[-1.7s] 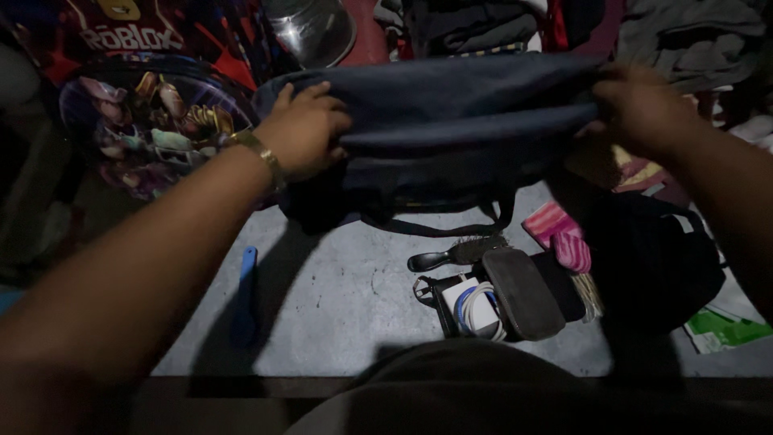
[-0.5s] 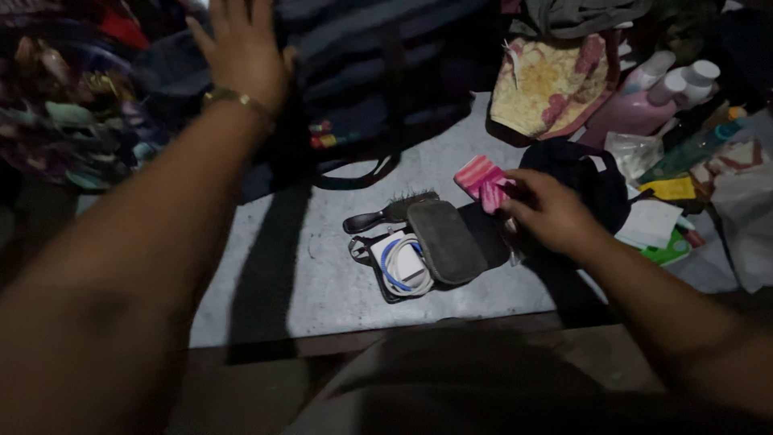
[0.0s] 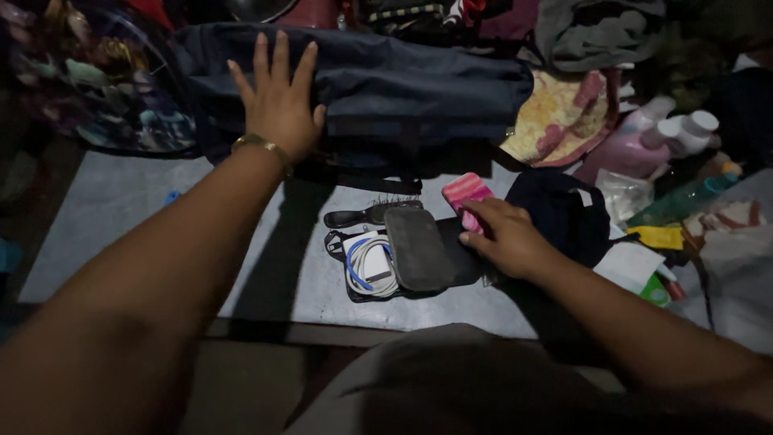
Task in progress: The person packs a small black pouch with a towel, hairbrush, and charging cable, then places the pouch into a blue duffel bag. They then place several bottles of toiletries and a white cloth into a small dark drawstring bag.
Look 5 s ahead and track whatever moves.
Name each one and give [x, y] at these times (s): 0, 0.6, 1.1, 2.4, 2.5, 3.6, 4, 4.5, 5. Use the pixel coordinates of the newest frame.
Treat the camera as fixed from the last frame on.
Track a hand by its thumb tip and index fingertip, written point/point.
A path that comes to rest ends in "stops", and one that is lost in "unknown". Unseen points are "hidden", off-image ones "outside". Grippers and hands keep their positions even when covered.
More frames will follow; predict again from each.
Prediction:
navy duffel bag: [360, 103] [356, 107] [341, 113] [355, 100] stops
black hairbrush: [372, 214] [372, 214] [372, 214] [378, 207] [376, 209] [208, 228] [200, 225] [153, 229] [152, 244]
flat black pouch: [455, 251] [455, 251] [455, 251] [455, 251] [455, 251] [455, 251] [455, 251] [455, 251] [443, 265]
left hand: [321, 110]/[312, 44] [306, 159]/[262, 92] [326, 152]/[333, 145] [359, 227]/[349, 208] [353, 228]/[341, 211] [225, 246]/[191, 223] [200, 242]/[176, 230] [169, 242]/[127, 217] [393, 301]/[388, 203]
right hand: [465, 241]/[466, 203] [473, 245]/[472, 196] [483, 219]/[485, 177] [506, 195]/[507, 171] [506, 204]/[505, 183] [459, 230]/[471, 207] [454, 226]/[469, 205] [452, 226]/[465, 205] [420, 276]/[422, 207]

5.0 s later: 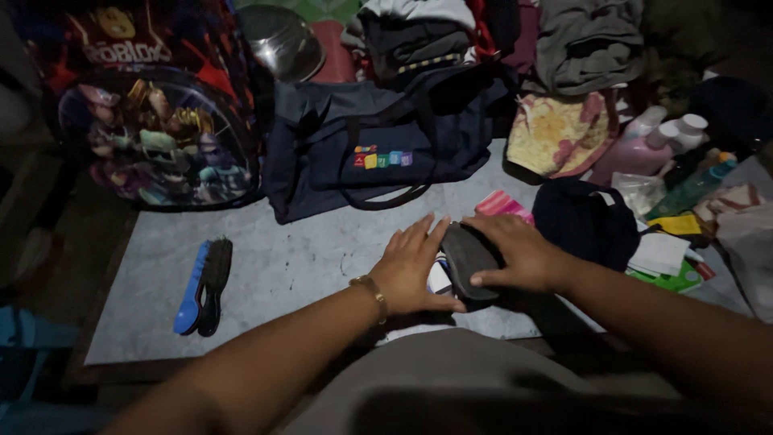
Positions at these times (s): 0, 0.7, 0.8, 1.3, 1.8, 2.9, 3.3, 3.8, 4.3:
flat black pouch: [488, 273] [477, 297] [480, 297] [506, 262] [499, 260] [481, 257] [478, 275] [482, 269] [488, 266]
gray zip pouch: [469, 260] [474, 258] [475, 257] [473, 255] [463, 249] [445, 243] [447, 245] [447, 245] [459, 251]
white charger with coiled cable: [438, 277] [440, 274] [440, 275] [437, 273] [424, 257] [410, 253] [411, 253] [411, 253] [429, 240]
rolled pink striped cloth: [517, 214] [517, 214] [517, 214] [514, 223] [508, 221] [495, 220] [475, 243] [481, 247] [481, 247]
left hand: [456, 310]/[441, 217] [436, 332]/[418, 234] [436, 325]/[416, 235] [435, 320]/[415, 236] [412, 301]/[405, 213] [415, 298]/[388, 220] [407, 298]/[390, 222] [403, 298]/[395, 225] [421, 213]/[420, 168]
right hand: [476, 285]/[468, 219] [493, 314]/[472, 226] [491, 303]/[481, 224] [512, 244]/[521, 219] [502, 255]/[515, 213] [494, 236]/[509, 206] [485, 265]/[471, 226] [503, 227]/[511, 200] [511, 220]/[523, 213]

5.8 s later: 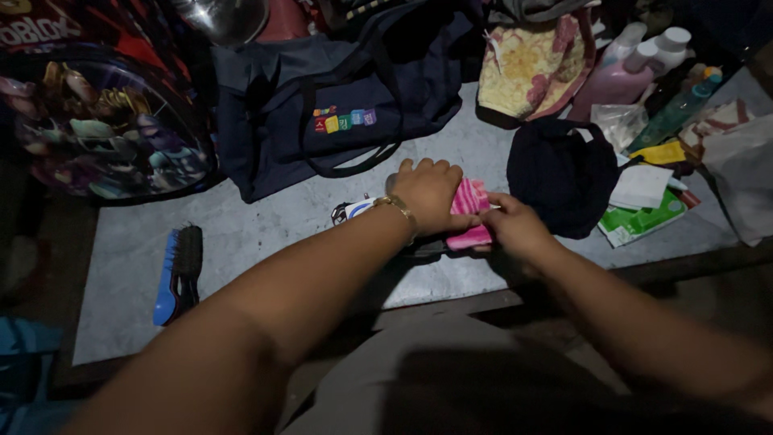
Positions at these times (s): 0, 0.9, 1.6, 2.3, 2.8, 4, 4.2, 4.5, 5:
flat black pouch: [429, 248] [429, 248] [381, 253] [291, 260] hidden hidden hidden hidden hidden
gray zip pouch: [415, 224] [415, 224] [391, 212] [282, 218] hidden [327, 201] stops
white charger with coiled cable: [359, 209] hidden [353, 225] [251, 229] [235, 233] stops
rolled pink striped cloth: [470, 197] [465, 208] [452, 198] [346, 200] stops
folded pink striped towel: [469, 232] [461, 238] [445, 231] [345, 231] stops
packet of cotton swabs: hidden hidden [503, 213] [503, 213] [503, 213] [431, 184] [420, 182] [407, 161] [345, 190]
small dark drawstring bag: [562, 175] [562, 175] [562, 175] [562, 175] [562, 175] [617, 159] stops
left hand: [475, 226]/[454, 181] [451, 243]/[448, 185] [319, 205]/[317, 214] [252, 229]/[247, 226] [310, 166]/[279, 128] [406, 155]/[398, 155] [391, 164]/[379, 155] [366, 151]/[359, 138] [305, 174]/[302, 170]
right hand: [482, 214]/[475, 200] [471, 201]/[470, 185] [434, 211]/[454, 175] [346, 215]/[374, 180] [429, 199]/[430, 184] [584, 195]/[575, 172] [586, 222]/[570, 180] [584, 222]/[564, 183] [584, 218]/[564, 172]

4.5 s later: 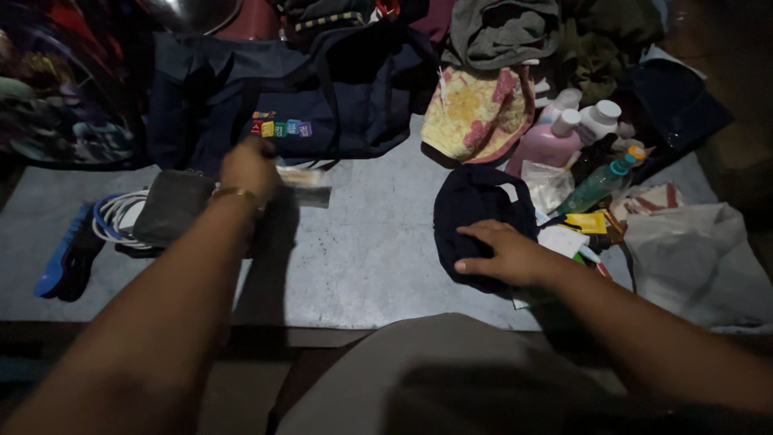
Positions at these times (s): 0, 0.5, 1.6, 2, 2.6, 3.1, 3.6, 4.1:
packet of cotton swabs: [300, 179] [229, 195] [237, 263] stops
small dark drawstring bag: [484, 224] [491, 219] [411, 231] [428, 235] [433, 171] [480, 184] [464, 199] [452, 219]
left hand: [272, 160]/[270, 147] [202, 171]/[203, 166] [410, 253]/[412, 244] [385, 262]/[392, 237] [401, 204]/[377, 174] [432, 260]/[438, 242] [448, 229]/[451, 218] [413, 242]/[412, 221]
right hand: [462, 272]/[460, 231] [467, 268]/[460, 219] [441, 260]/[429, 250] [443, 256]/[429, 237] [431, 209]/[446, 181] [479, 158]/[502, 138] [462, 216]/[474, 170] [456, 257]/[460, 235]

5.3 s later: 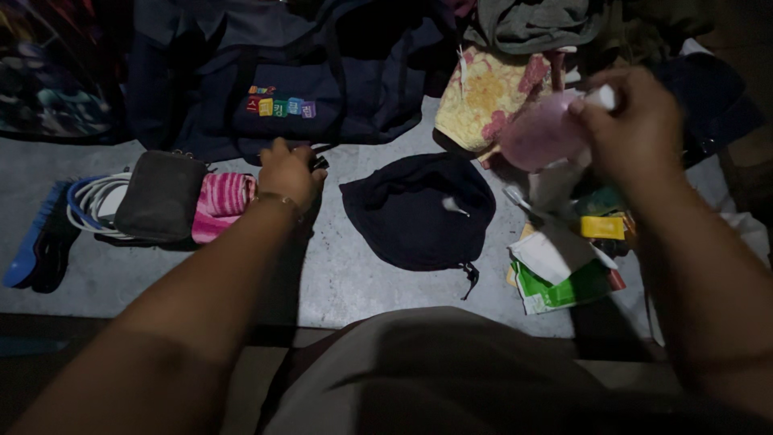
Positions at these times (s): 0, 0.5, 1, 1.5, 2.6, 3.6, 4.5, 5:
pink bottle with white cap: [550, 128] [457, 189] [443, 196] [480, 167] [476, 185] stops
black spray bottle: [611, 169] [611, 169] [611, 169] [611, 169] [604, 177] [480, 239] [481, 260] [479, 265]
left hand: [322, 176]/[310, 158] [368, 170]/[352, 166] [423, 225]/[415, 211] [419, 213]/[409, 202] [455, 216]/[442, 205] [485, 253]/[478, 230] [486, 255]/[483, 241] [481, 262]/[484, 242]
right hand: [577, 107]/[598, 85] [473, 168]/[488, 153] [428, 207]/[436, 172] [461, 178]/[489, 147] [618, 169]/[642, 147] [485, 260]/[486, 218] [485, 230]/[468, 242] [482, 235]/[465, 243]

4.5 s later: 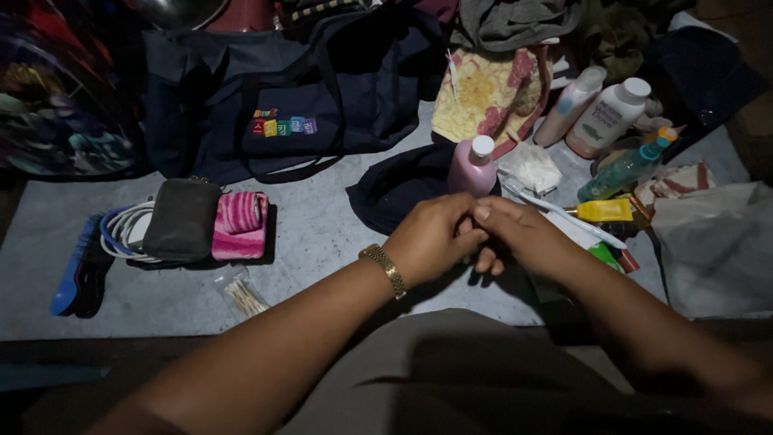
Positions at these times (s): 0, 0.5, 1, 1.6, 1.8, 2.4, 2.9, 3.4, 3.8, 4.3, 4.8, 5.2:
black spray bottle: [478, 242] [477, 247] [444, 225] [424, 157] [428, 154] [431, 163] [431, 163] [431, 163] [431, 163] [431, 163] [431, 163] [444, 155]
small black clip-like item: hidden hidden hidden [617, 221] [614, 218] [567, 201] [403, 231] [203, 284] [163, 295] [167, 290] [173, 282] [173, 282]
left hand: [482, 235]/[478, 222] [477, 242]/[480, 222] [448, 211]/[436, 176] [425, 171]/[415, 144] [434, 164]/[427, 139] [427, 178]/[416, 148] [413, 245]/[411, 224] [216, 283]/[207, 276] [169, 292]/[160, 306] [196, 266]/[174, 262] [362, 211]/[355, 192] [452, 172]/[436, 107]
right hand: [480, 211]/[465, 226] [478, 217]/[463, 227] [586, 199]/[586, 202] [613, 231]/[610, 209] [610, 235]/[610, 212] [585, 208]/[575, 194] [439, 240]/[436, 221] [462, 226]/[458, 215] [458, 226]/[453, 217] [498, 229]/[493, 223] [646, 120]/[654, 116] [617, 123]/[640, 84]

